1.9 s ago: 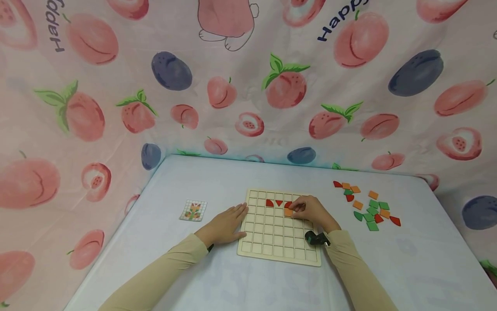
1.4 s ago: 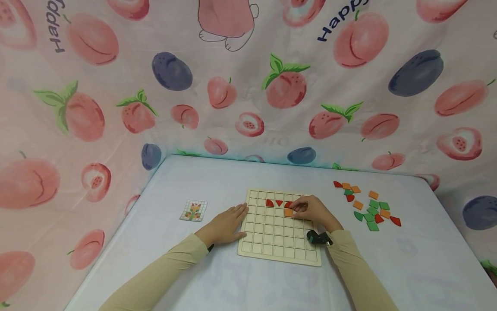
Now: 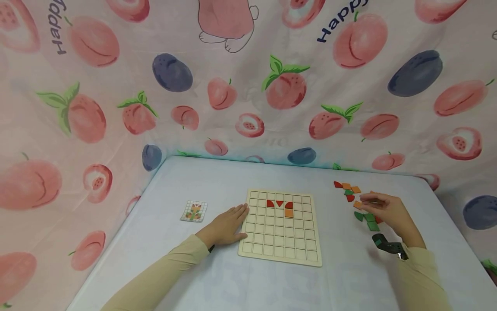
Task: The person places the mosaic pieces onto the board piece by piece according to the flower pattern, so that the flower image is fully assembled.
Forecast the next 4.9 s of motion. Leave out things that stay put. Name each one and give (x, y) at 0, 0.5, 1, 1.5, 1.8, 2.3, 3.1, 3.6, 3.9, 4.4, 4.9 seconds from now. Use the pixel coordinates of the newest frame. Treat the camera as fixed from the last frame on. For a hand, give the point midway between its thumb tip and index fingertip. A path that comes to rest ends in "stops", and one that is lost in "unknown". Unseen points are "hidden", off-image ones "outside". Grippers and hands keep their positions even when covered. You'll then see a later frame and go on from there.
orange square tile: (385, 213) (385, 213) (385, 213) (385, 214) (383, 213) (382, 214) (383, 214) (383, 213) (380, 206) (351, 199) (320, 201)
right hand: (361, 202) (386, 204) (390, 213) (388, 216) (384, 217) (385, 216) (383, 217) (383, 216) (379, 209) (351, 200) (320, 202)

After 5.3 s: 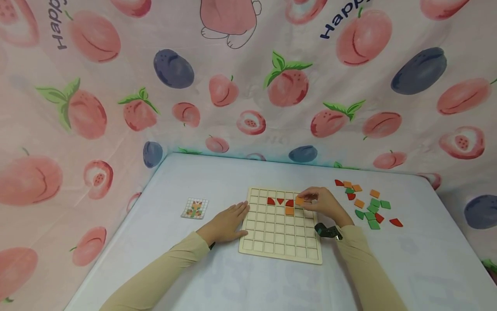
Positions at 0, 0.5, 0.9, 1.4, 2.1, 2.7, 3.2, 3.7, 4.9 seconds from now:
orange square tile: (300, 200) (284, 207) (281, 209) stops
right hand: (300, 202) (284, 208) (282, 209) (281, 210) (282, 210) (312, 196) (353, 192) (362, 199) (356, 203)

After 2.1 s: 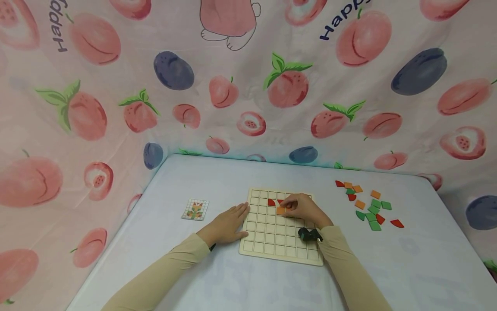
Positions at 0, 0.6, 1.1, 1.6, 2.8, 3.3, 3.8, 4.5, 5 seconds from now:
orange square tile: (360, 204) (360, 204) (360, 204) (360, 204) (355, 204) (355, 203) (355, 205) (331, 197) (303, 197)
right hand: (282, 211) (313, 197) (353, 193) (363, 200) (356, 204) (356, 206) (356, 206) (333, 198) (303, 197)

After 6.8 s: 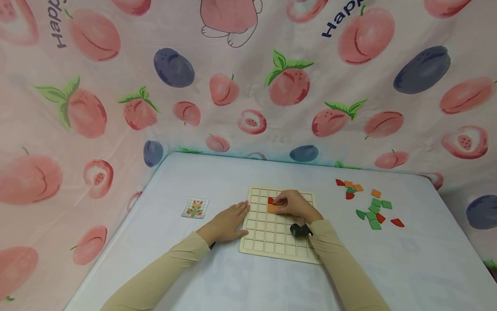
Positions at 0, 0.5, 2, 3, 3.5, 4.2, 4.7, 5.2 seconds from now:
orange square tile: (358, 187) (358, 187) (358, 187) (358, 188) (359, 190) (359, 190) (352, 193) (328, 199)
right hand: (275, 208) (274, 209) (358, 184) (357, 188) (359, 191) (360, 194) (354, 195) (329, 200)

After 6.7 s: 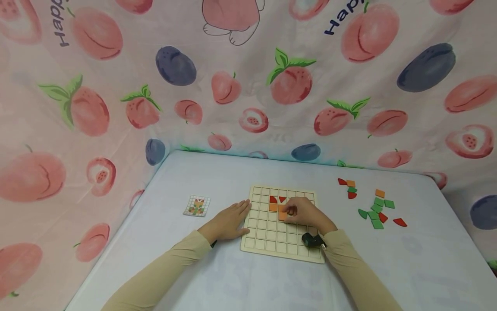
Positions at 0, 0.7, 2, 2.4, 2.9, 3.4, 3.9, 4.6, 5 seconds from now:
right hand: (284, 217) (284, 217) (367, 200) (387, 205) (393, 212) (388, 213) (369, 202) (353, 191) (347, 189)

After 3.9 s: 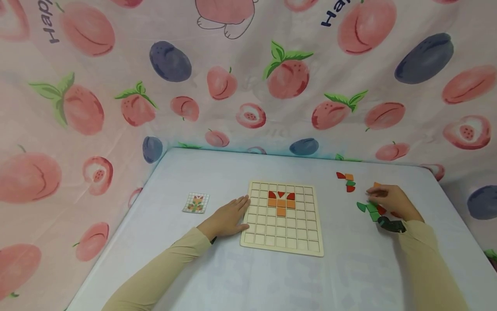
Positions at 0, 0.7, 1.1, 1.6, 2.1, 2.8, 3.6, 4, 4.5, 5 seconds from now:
green quarter-circle tile: (350, 183) (348, 183) (344, 182) (337, 185) (336, 186) (335, 187) (307, 201) (296, 210) (291, 212) (291, 212)
right hand: (367, 196) (351, 185) (345, 183) (338, 185) (336, 187) (336, 188) (307, 201) (296, 210) (292, 213) (299, 209)

